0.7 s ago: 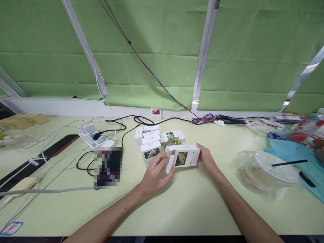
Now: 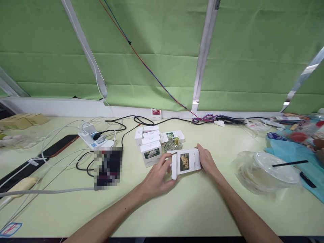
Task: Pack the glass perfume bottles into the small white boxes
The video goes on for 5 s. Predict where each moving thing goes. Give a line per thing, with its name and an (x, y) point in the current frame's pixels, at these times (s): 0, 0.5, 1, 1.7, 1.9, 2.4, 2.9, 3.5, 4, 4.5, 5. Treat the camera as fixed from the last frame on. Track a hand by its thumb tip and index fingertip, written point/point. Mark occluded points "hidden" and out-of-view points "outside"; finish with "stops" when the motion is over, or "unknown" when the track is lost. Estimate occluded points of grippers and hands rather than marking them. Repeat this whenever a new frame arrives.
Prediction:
small white box with yellow flower picture: (186, 161) (185, 161) (185, 161) (183, 161) (182, 162) (185, 157) (191, 149) (193, 149) (193, 149) (194, 147) (193, 150)
glass perfume bottle with gold cap: (177, 145) (177, 145) (177, 145) (177, 145) (177, 145) (177, 145) (177, 145) (177, 145) (179, 148) (179, 153) (176, 157)
left hand: (177, 176)/(178, 163) (175, 174)/(176, 163) (176, 174)/(177, 163) (180, 176)/(178, 159) (179, 178)/(178, 161) (177, 183)/(179, 163) (174, 174)/(178, 161) (176, 155)/(178, 142) (175, 152)/(177, 137) (174, 157)/(177, 144) (176, 164)/(175, 146)
right hand: (196, 144)/(194, 158) (196, 144)/(194, 160) (198, 143)/(195, 146) (177, 176)/(177, 151) (176, 180)/(176, 151) (179, 167)/(182, 146) (184, 154)/(192, 140) (187, 151)/(195, 135) (188, 150)/(191, 137) (190, 150)/(196, 134) (188, 151)/(195, 138)

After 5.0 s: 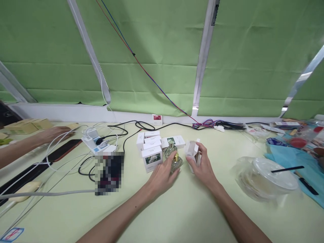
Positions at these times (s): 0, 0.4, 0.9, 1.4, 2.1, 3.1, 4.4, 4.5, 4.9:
glass perfume bottle with gold cap: (177, 162) (175, 164) (176, 164) (176, 165) (178, 169) (178, 168) (179, 169) (178, 170) (173, 163)
left hand: (177, 169)/(176, 151) (175, 168)/(174, 152) (175, 168)/(175, 152) (178, 169)/(174, 152) (173, 171)/(176, 159) (177, 172)/(178, 156) (178, 173)/(180, 157) (178, 173)/(180, 158) (171, 164)/(163, 151)
right hand: (188, 156)/(195, 143) (184, 161)/(190, 147) (185, 161)/(191, 149) (185, 161)/(191, 149) (186, 160)/(191, 149) (186, 160)/(191, 149) (186, 160)/(190, 150) (186, 160)/(190, 150) (184, 164)/(188, 151)

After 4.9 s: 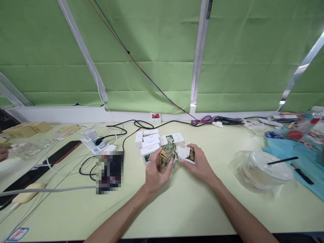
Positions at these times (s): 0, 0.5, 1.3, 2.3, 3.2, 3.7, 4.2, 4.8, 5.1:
small white box with yellow flower picture: (188, 155) (184, 161) (183, 164) stops
right hand: (183, 160)/(187, 148) (179, 169)/(181, 153) (176, 173)/(178, 157) stops

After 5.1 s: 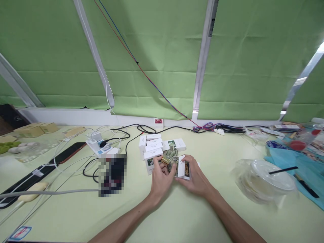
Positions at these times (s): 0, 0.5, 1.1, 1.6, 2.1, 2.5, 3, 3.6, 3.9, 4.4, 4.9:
glass perfume bottle with gold cap: (172, 165) (173, 166) (173, 165) (174, 166) (174, 166) (175, 167) (176, 168) (178, 167) stops
left hand: (175, 163)/(165, 159) (175, 163)/(165, 159) (174, 163)/(166, 159) (174, 163)/(165, 161) (175, 164)/(167, 162) (175, 164)/(171, 167) (174, 165)/(176, 168) (173, 164)/(179, 164) (170, 165)/(175, 162) (175, 170)/(174, 159) (176, 172)/(178, 161)
right hand: (178, 178)/(181, 162) (178, 178)/(181, 162) (178, 178)/(182, 162) (179, 177)/(182, 162) (179, 177)/(182, 162) (179, 176)/(183, 161) (179, 176)/(183, 161) (179, 175)/(184, 160) (179, 175)/(185, 159) (178, 178)/(189, 158) (179, 177)/(189, 158)

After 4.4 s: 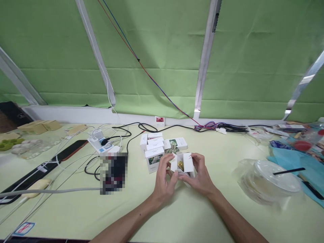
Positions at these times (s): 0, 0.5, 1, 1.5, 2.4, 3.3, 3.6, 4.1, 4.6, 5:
left hand: (176, 169)/(176, 158) (178, 171)/(179, 160) (177, 171)/(183, 159) (175, 166)/(181, 164) (176, 166)/(182, 162) (174, 169)/(184, 162) (174, 169)/(184, 162) (174, 170)/(183, 163) stops

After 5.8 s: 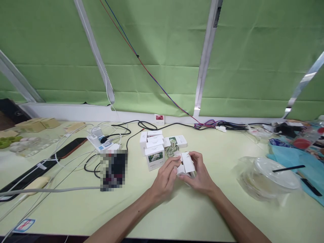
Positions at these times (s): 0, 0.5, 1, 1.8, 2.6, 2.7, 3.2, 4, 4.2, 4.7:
left hand: (174, 169)/(182, 167) (174, 169)/(181, 168) (174, 169)/(181, 169) (173, 169)/(181, 170) (177, 172)/(186, 166) (177, 172)/(186, 165) (180, 175)/(186, 163) stops

